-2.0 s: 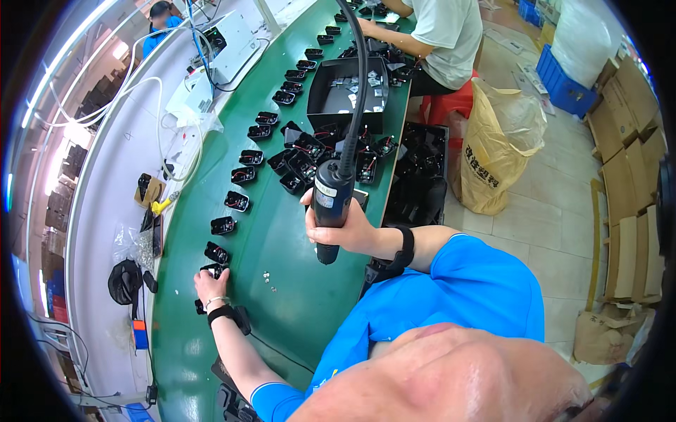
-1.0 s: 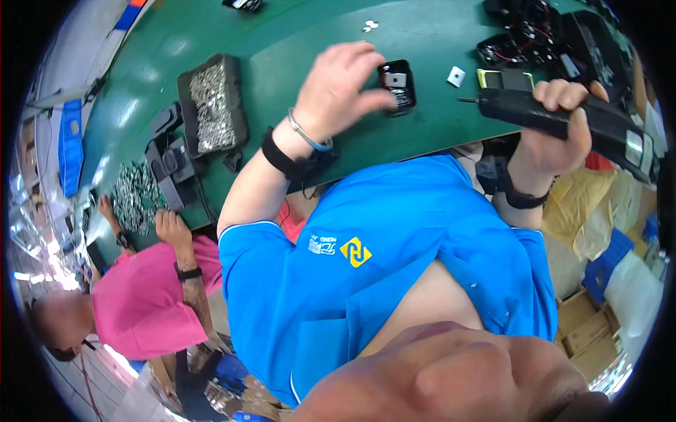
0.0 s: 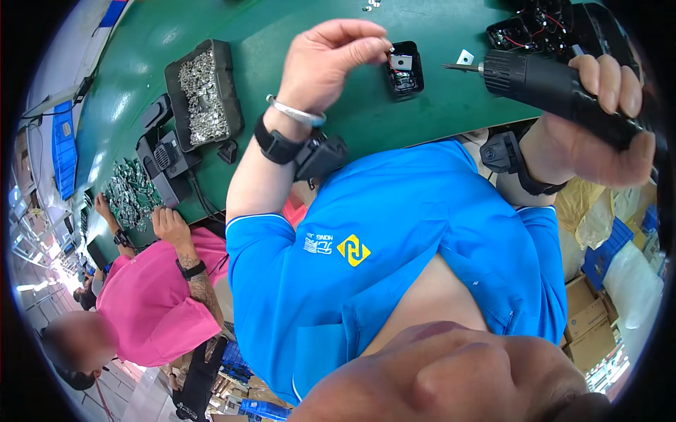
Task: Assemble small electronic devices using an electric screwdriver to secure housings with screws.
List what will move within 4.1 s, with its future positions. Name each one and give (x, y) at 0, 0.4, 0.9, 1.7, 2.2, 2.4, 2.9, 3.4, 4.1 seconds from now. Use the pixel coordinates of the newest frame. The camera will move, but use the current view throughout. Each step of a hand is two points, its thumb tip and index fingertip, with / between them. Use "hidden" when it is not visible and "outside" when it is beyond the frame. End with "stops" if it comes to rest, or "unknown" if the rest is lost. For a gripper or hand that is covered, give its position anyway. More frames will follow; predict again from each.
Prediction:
black electric screwdriver: (576, 97) (551, 86) (544, 93) (555, 90) (555, 97) (547, 90) (532, 82) (526, 83) (520, 89)
black plastic device housing: (404, 71) (404, 71) (404, 71) (420, 67) (412, 61) (411, 59) (418, 76) (421, 79) (422, 89)
small silver screw: (391, 47) (402, 67) (409, 67) (437, 63) (442, 71) (433, 70) (415, 69) (416, 71) hidden
left hand: (372, 39)/(377, 30) (383, 58)/(401, 60) (393, 62)/(410, 61) (421, 92)/(409, 25) (420, 84)/(412, 19) (413, 84)/(403, 20) (421, 101)/(418, 30) (422, 102)/(424, 31) (422, 106)/(435, 48)

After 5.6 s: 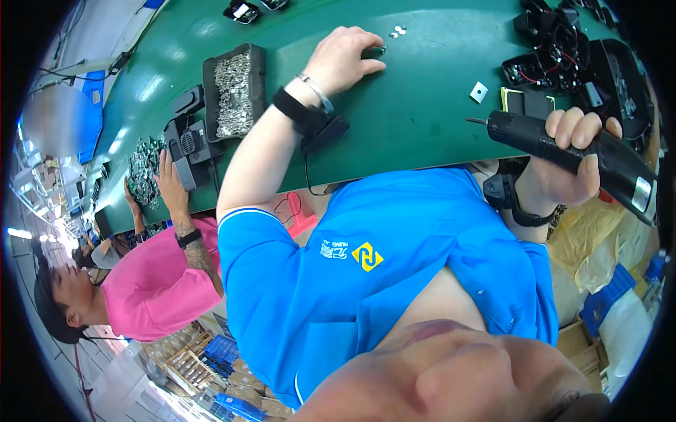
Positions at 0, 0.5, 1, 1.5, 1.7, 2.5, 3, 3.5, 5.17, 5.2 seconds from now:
black electric screwdriver: (570, 151) (593, 182) (602, 177) (598, 156) (597, 155) (593, 150) (582, 149) (568, 143) (552, 123) (551, 123)
black plastic device housing: hidden hidden hidden outside outside outside (381, 51) (414, 79) stops
small metal plate with hole: (478, 92) (476, 88) (470, 68) hidden hidden hidden (381, 50) (414, 82) hidden hidden
small silver screw: hidden hidden hidden (382, 61) (382, 61) (382, 61) (382, 61) (382, 61) (420, 95) (421, 95)
left hand: (377, 61)/(375, 40) (474, 100)/(468, 76) (444, 59)/(449, 54) outside outside outside (390, 79)/(375, 21) (392, 85)/(391, 46) (408, 86)/(423, 90) (409, 87)/(424, 91)
right hand: (593, 168)/(617, 119) (616, 216)/(642, 175) (617, 190)/(634, 150) (611, 166)/(627, 129) (611, 165)/(627, 130) (608, 159)/(623, 123) (606, 165)/(620, 117) (601, 163)/(615, 108) (629, 174)/(625, 133) (629, 175)/(624, 133)

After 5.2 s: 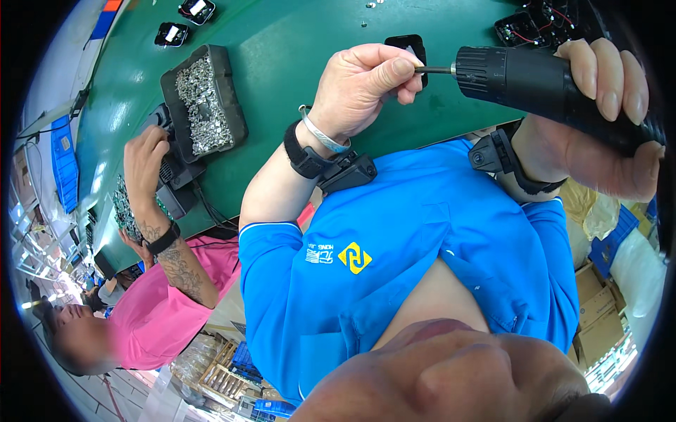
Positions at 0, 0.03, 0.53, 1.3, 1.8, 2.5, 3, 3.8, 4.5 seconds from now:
black electric screwdriver: (565, 93) (565, 93) (563, 86) (543, 70) (537, 74) (527, 81) (575, 98) (604, 132) (548, 56)
black plastic device housing: (409, 53) (409, 53) (408, 64) (421, 70) (423, 72) (422, 83) (376, 33) (207, 1) (207, 1)
small metal plate with hole: hidden hidden (407, 55) (413, 64) (415, 66) (415, 77) (368, 26) outside outside
small silver screw: (415, 70) (416, 70) (433, 61) (417, 61) hidden hidden hidden hidden hidden
left hand: (404, 62)/(420, 65) (406, 63)/(421, 66) (409, 97)/(416, 29) (427, 101)/(425, 23) (425, 101)/(424, 25) (420, 105)/(431, 34) (389, 61)/outside (376, 33)/(377, 1) (504, 119)/(509, 88)
right hand: (645, 150)/(639, 108) (645, 151)/(638, 108) (640, 136)/(630, 98) (606, 103)/(609, 49) unknown

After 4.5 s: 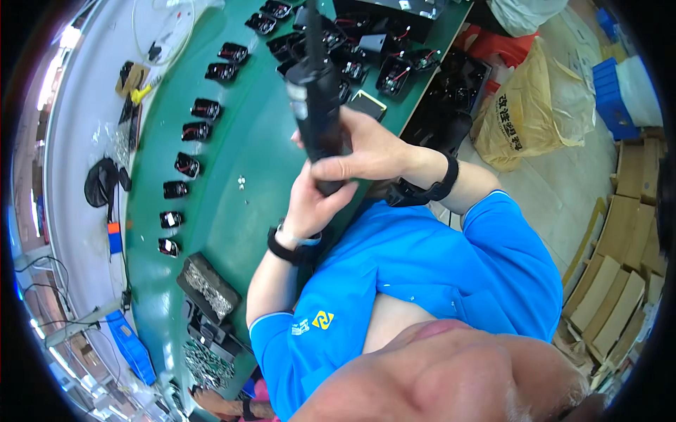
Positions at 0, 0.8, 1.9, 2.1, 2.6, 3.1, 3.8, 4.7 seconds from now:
black electric screwdriver: (319, 121) (281, 144) (254, 169) (240, 200) (225, 207) (231, 202) (224, 208) (292, 180)
black plastic device housing: (176, 189) (176, 189) (176, 189) (176, 189) (176, 189) (176, 189) hidden (179, 204)
small metal plate with hole: hidden hidden (214, 73) (195, 117) (175, 193) (175, 191) hidden hidden
left hand: (354, 186)/(341, 160) (318, 190)/(300, 177) (287, 225)/(268, 208) (276, 246)/(257, 230) (260, 253)/(246, 243) (266, 252)/(249, 238) (274, 240)/(251, 227) (186, 204)/(165, 199)
right hand: (318, 168)/(300, 113) (403, 2)/outside (217, 73)/(210, 66) (172, 155)/(173, 147) (175, 191)/(168, 191) (169, 187)/(163, 188) (229, 252)/(207, 213) (294, 188)/(256, 132)

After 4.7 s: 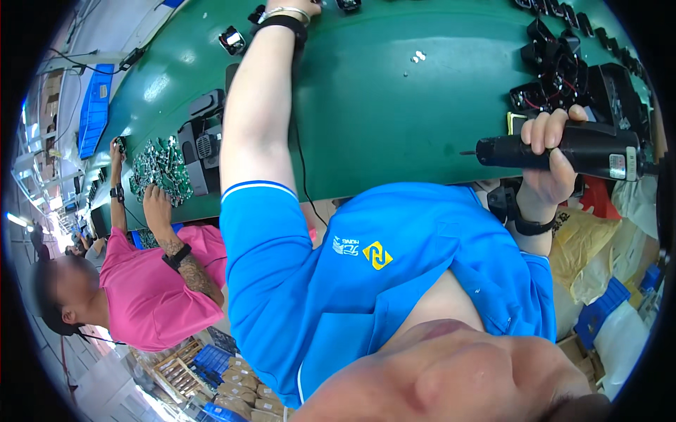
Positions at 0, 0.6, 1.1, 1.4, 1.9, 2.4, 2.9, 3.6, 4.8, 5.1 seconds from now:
black electric screwdriver: (557, 151) (544, 150) (544, 154) (543, 153) (546, 154) (553, 152) (546, 139) (536, 139) (527, 138) (519, 139)
black plastic device housing: (315, 3) (396, 103) (396, 106) (394, 106) (394, 106) (394, 106) (394, 106) (394, 106) (416, 129) (421, 135)
small metal plate with hole: hidden (395, 98) (393, 99) (390, 98) (390, 98) (390, 98) (390, 98) (390, 98) (410, 125) (416, 128)
small silver screw: (406, 75) (406, 75) (406, 75) (406, 75) (412, 91) (418, 108) (424, 127) (426, 129) (427, 128) (421, 129)
left hand: (319, 9)/outside (385, 126)/(393, 68) (392, 96)/(394, 74) (379, 90)/(382, 65) (411, 68)/(412, 61) (406, 72)/(410, 53) (412, 128)/(419, 121) (416, 128)/(428, 123) (416, 157)/(406, 88) (422, 161)/(417, 91)
right hand: (555, 158)/(574, 100) (564, 168)/(569, 99) (562, 170)/(569, 106) (565, 171)/(569, 107) (562, 168)/(567, 103) (585, 174)/(588, 109) (614, 186)/(615, 131) (604, 190)/(608, 147) (603, 184)/(601, 128) (595, 181)/(596, 129)

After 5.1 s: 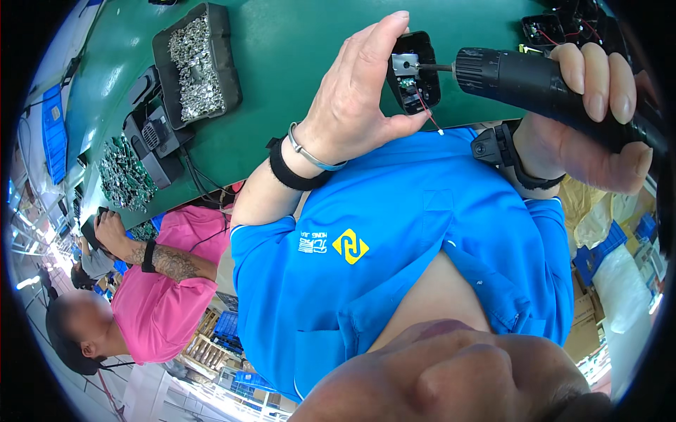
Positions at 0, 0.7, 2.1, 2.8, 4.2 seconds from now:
black electric screwdriver: (555, 90) (543, 86) (569, 52) (510, 9) (499, 5)
black plastic device housing: (414, 73) (411, 74) hidden outside outside
left hand: (415, 104)/(403, 15) (411, 104)/(409, 19) outside outside outside

